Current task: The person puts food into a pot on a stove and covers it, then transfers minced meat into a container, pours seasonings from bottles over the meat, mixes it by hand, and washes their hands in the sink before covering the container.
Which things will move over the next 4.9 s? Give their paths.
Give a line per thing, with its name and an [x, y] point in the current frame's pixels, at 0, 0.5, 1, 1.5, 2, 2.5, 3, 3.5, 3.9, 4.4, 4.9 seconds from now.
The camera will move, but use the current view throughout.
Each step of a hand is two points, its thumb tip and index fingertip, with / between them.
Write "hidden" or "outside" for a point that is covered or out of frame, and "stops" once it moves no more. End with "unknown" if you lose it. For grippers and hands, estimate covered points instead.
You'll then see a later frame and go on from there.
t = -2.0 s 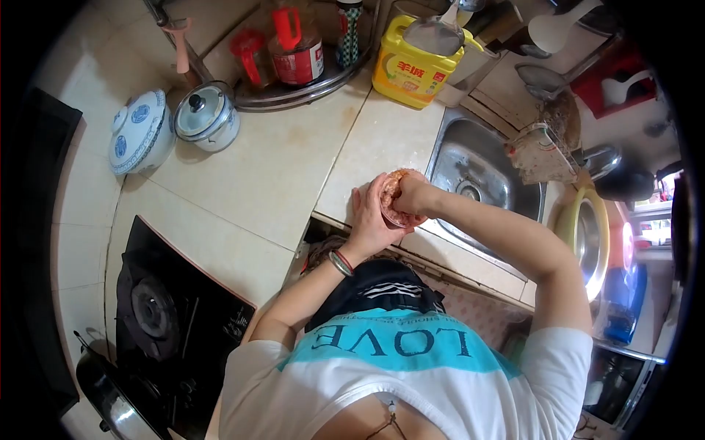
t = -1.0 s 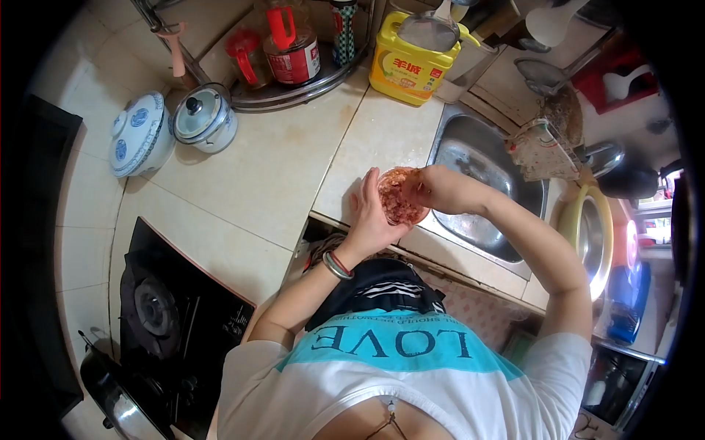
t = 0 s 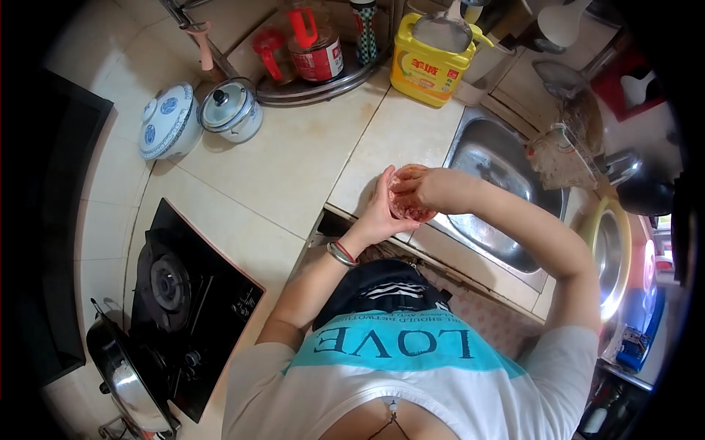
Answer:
right hand: [420, 210]/[404, 205] [418, 210]/[411, 200] [427, 209]/[413, 202] [416, 207]/[415, 203] [422, 209]/[420, 204] [425, 195]/[421, 188] [416, 210]/[415, 207] [405, 206]/[405, 203] [424, 206]/[417, 202] [415, 206]/[409, 198] [405, 200]/[403, 196]

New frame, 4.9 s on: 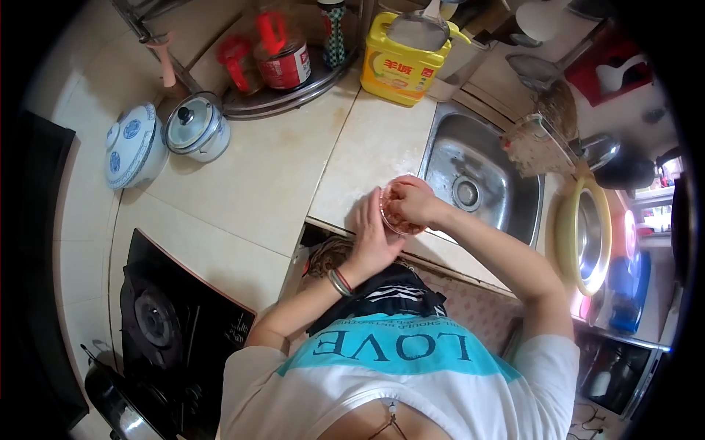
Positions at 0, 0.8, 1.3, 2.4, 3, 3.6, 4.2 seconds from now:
pink container of minced meat: [405, 205] [395, 203] [396, 199] [382, 186] stops
left hand: [400, 236]/[377, 188] [406, 231]/[370, 184] [403, 228]/[369, 187] [389, 215]/[351, 178] [382, 220]/[353, 179] [378, 217]/[348, 178] [377, 217]/[347, 178]
right hand: [389, 206]/[386, 201] [386, 202]/[383, 201] [387, 208]/[392, 200] [381, 166]/[368, 171] [371, 153]/[360, 173] [367, 152]/[357, 172] [353, 163]/[354, 183]

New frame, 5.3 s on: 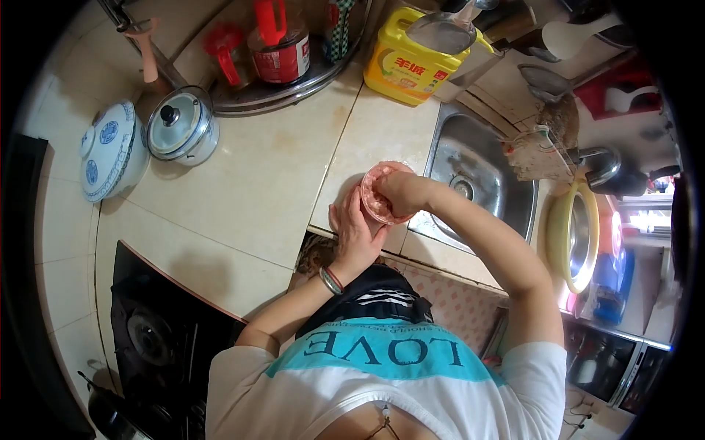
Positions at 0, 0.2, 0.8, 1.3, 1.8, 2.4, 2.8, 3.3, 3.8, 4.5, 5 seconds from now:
left hand: [385, 225]/[359, 187] [385, 226]/[360, 187] [386, 225]/[359, 187] [385, 226]/[358, 187] [385, 226]/[359, 188] [392, 229]/[359, 182] [395, 223]/[365, 173] stops
right hand: [394, 212]/[390, 204] [393, 205]/[387, 199] [399, 197]/[398, 195] [399, 208]/[400, 203] [397, 209]/[392, 203] [407, 202]/[391, 192] [398, 206]/[395, 202] [397, 207]/[386, 201] [396, 209]/[393, 206] [395, 187]/[384, 189] [393, 199]/[388, 189]

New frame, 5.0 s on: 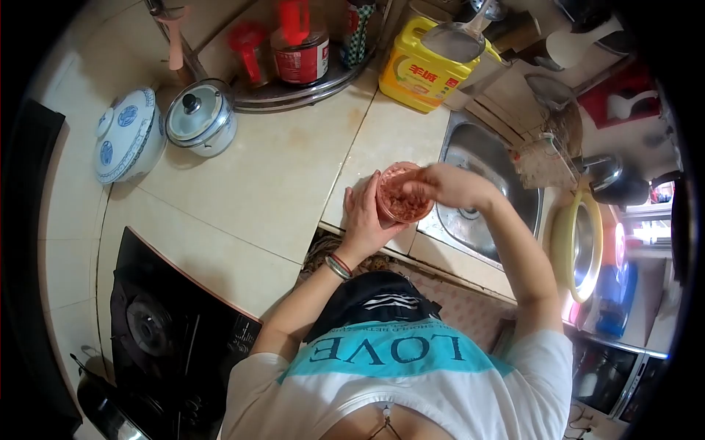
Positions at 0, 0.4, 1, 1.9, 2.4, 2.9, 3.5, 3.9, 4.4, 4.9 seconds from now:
pink container of minced meat: [404, 194] [404, 192] [400, 191] [386, 192] [386, 192] [386, 192] [386, 192] [386, 192] [391, 190] [417, 205]
chrome faucet handle: hidden hidden hidden [552, 172] [549, 176] [549, 176] [549, 176] [554, 182] [563, 189] [573, 198]
left hand: [407, 224]/[378, 174] [406, 223]/[378, 174] [397, 225]/[373, 179] [572, 176]/[557, 162] [563, 240]/[566, 225] [490, 190]/[490, 190] [484, 214]/[485, 216] [494, 237]/[489, 229] [428, 215]/[418, 163] [449, 225]/[465, 183]
right hand: [406, 194]/[400, 186] [399, 211]/[395, 200] [502, 192]/[495, 196] [511, 215]/[505, 205] [484, 201]/[477, 192] [486, 191]/[477, 187] [476, 228]/[471, 225] [549, 172]/[551, 171] [528, 195]/[533, 185] [544, 299]/[544, 292]

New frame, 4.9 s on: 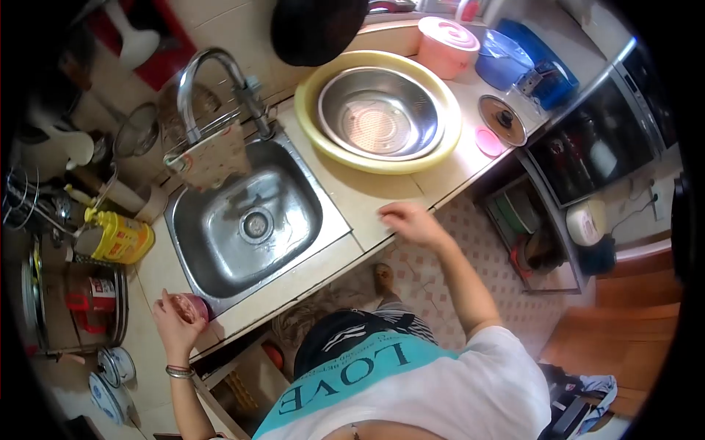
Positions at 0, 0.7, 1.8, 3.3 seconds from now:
pink container of minced meat: [189, 311] [469, 182] [462, 163] [463, 163]
left hand: [193, 317]/[163, 291] [489, 190]/[487, 146] [478, 181]/[454, 140] [482, 177]/[464, 140]
right hand: [387, 220]/[381, 213] [473, 145]/[484, 124] [471, 151]/[478, 125] [486, 166]/[472, 126]

